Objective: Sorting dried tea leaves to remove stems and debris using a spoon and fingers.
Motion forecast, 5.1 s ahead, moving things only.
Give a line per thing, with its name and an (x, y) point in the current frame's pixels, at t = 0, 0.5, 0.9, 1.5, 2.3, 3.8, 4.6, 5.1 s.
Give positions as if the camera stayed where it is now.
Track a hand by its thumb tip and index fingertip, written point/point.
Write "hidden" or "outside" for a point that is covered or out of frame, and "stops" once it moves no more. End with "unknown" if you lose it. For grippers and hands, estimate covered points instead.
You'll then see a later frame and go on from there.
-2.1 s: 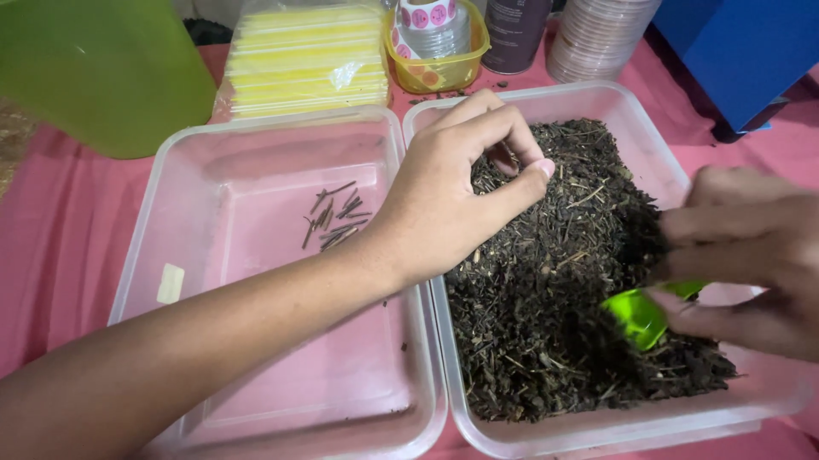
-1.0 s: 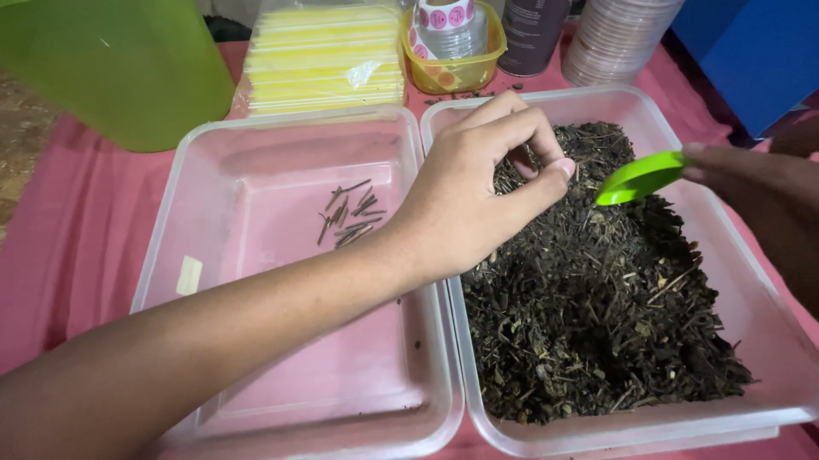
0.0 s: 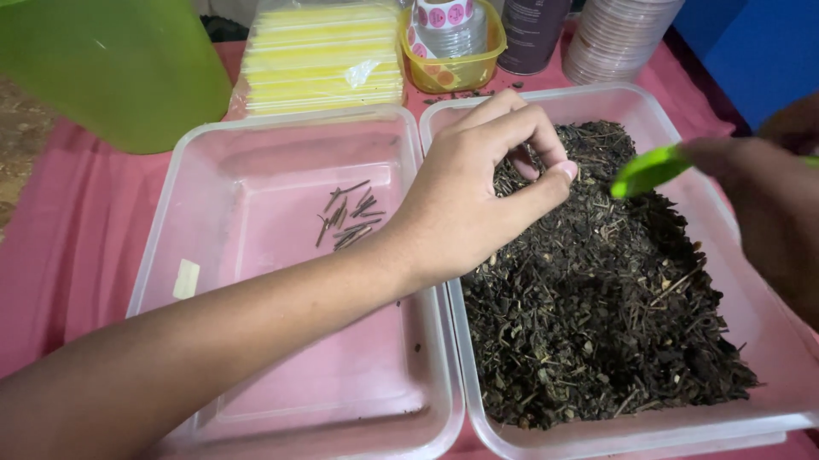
green plastic spoon: (663, 165) (633, 239) (648, 235) (638, 265) (614, 207) (617, 189) (639, 246) (630, 227)
right hand: (673, 175)/(686, 154) (637, 232)/(638, 240) (618, 246)/(592, 226) (681, 260)/(636, 233) (642, 216)/(627, 201) (664, 203)/(630, 171) (695, 226)/(635, 215) unknown

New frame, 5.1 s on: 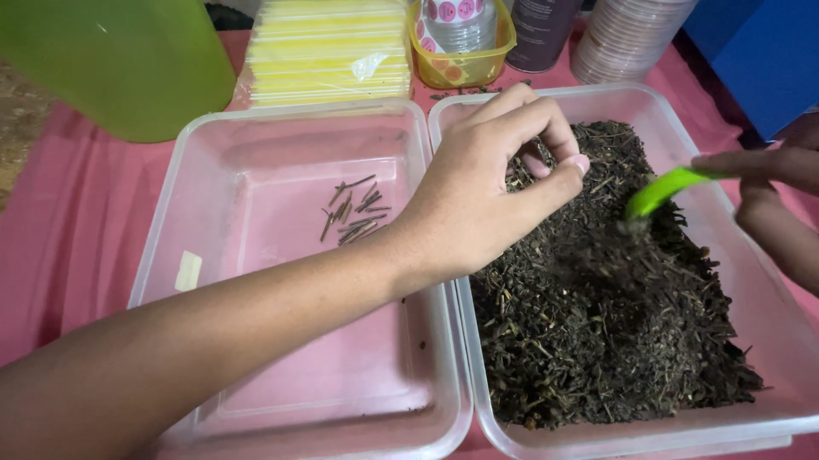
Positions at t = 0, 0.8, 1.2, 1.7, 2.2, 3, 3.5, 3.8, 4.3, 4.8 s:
green plastic spoon: (640, 228) (626, 197) (590, 185) (677, 244) (686, 320) (737, 356) (668, 272) (638, 232) (711, 171) (662, 237)
left hand: (584, 167)/(567, 177) (577, 157)/(561, 163) (544, 131)/(538, 134) (546, 126)/(537, 135) (546, 132)/(537, 143) (549, 133)/(540, 143) (553, 133)/(542, 144) stops

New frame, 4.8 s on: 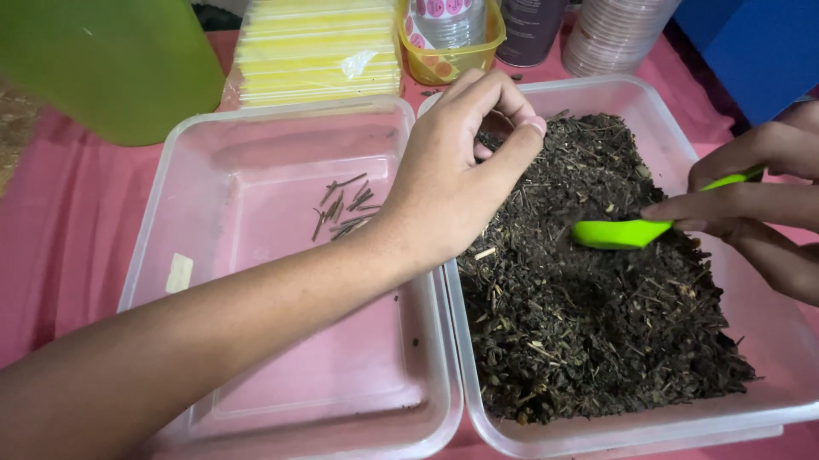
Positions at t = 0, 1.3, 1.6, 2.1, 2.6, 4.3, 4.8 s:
green plastic spoon: (650, 227) (624, 245) (640, 245) (583, 243) (645, 274) (633, 218) (645, 231)
left hand: (537, 128)/(528, 139) (537, 133)/(529, 144) (538, 132)/(530, 143) (538, 133)/(531, 142) (540, 134)/(532, 143) (540, 134)/(530, 143) (579, 191)/(571, 185)
right hand: (696, 215)/(639, 207) (625, 232)/(622, 242) (645, 220)/(639, 240) (649, 254)/(608, 208) (655, 262)/(653, 264) (713, 234)/(682, 211) (670, 213)/(677, 182)

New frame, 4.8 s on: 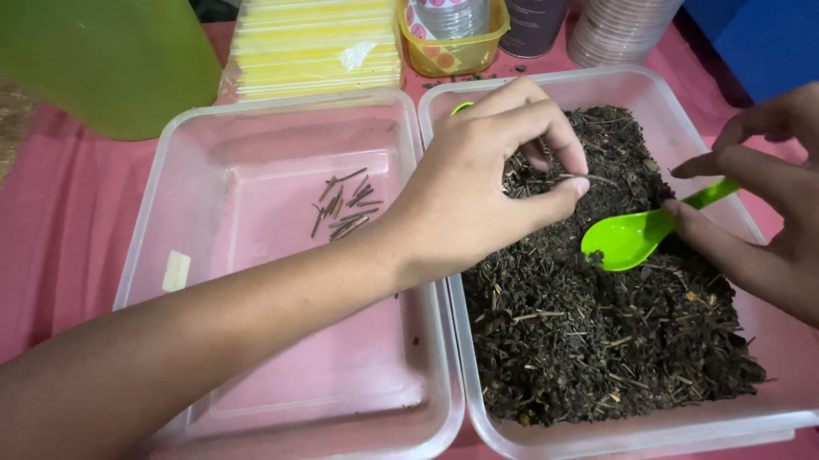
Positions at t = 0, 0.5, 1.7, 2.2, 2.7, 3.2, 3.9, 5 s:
green plastic spoon: (653, 226) (624, 247) (649, 230) stops
thin brown tea stem: hidden hidden hidden hidden hidden hidden (564, 254) (554, 225)
thin brown tea stem: (589, 179) (616, 221) (344, 263) (327, 261) stops
left hand: (585, 185)/(576, 178) (607, 227)/(598, 220) (338, 278)/(312, 264) (325, 272)/(322, 251) (553, 281)/(548, 252) (530, 272)/(540, 263) (541, 261)/(540, 263) (521, 237)/(543, 228)
right hand: (678, 208)/(687, 175) (632, 252)/(619, 223) (388, 266)/(400, 247) (370, 246)/(365, 230) (570, 300)/(562, 280) (561, 313)/(534, 298) (582, 256)/(586, 258) (580, 233)/(577, 231)

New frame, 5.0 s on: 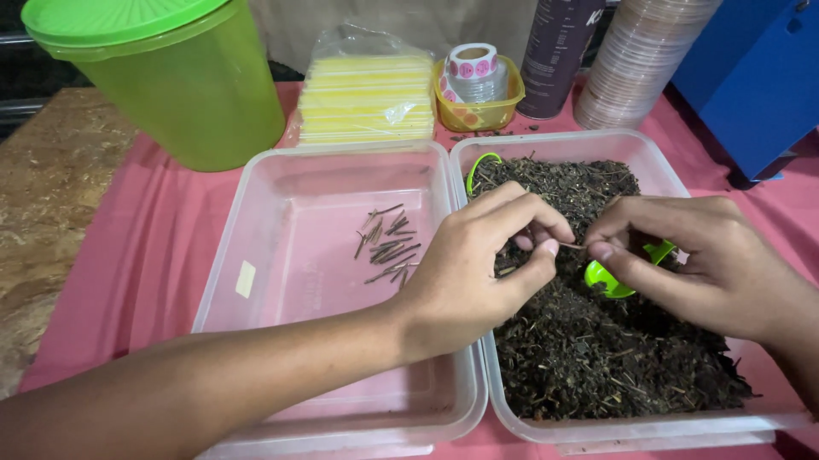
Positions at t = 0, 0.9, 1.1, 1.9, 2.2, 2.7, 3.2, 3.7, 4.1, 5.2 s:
left hand: (549, 252)/(565, 245) (553, 236)/(562, 229) (555, 243)/(562, 236) (551, 245)/(564, 243) (557, 247)/(561, 243) (551, 247)/(562, 241) (545, 247)/(558, 242) (556, 246)/(560, 240) (558, 261)/(590, 238) (562, 244)/(560, 229)
right hand: (593, 256)/(591, 255) (592, 250)/(587, 241) (589, 248)/(594, 238) (580, 268)/(573, 254) (582, 266)/(575, 255) (586, 258)/(578, 249) (585, 257)/(575, 240) (586, 254)/(577, 238) (588, 253)/(581, 241) (574, 268)/(583, 268)

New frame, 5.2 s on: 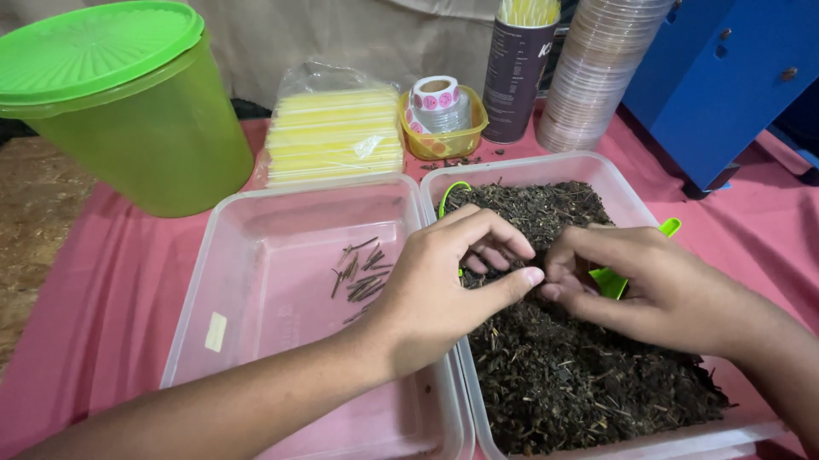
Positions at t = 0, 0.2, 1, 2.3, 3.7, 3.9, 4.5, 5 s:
green plastic spoon: (612, 279) (612, 279) (612, 279) (612, 279) (617, 275) (614, 277) (618, 221) (612, 320)
thin brown tea stem: hidden hidden (549, 270) (546, 265) (542, 260) (541, 258) (540, 257) (533, 246)
left hand: (534, 276)/(530, 262) (536, 277)/(532, 268) (531, 281)/(529, 273) (527, 268)/(523, 272) (524, 254)/(523, 285) (523, 253)/(521, 286) (525, 252)/(521, 285) (515, 241)/(512, 277)
right hand: (549, 296)/(557, 296) (548, 301)/(554, 296) (556, 284)/(558, 273) (554, 281)/(551, 255) (638, 245)/(639, 218) (630, 265)/(637, 239) (661, 210)/(654, 213) (640, 324)/(619, 308)

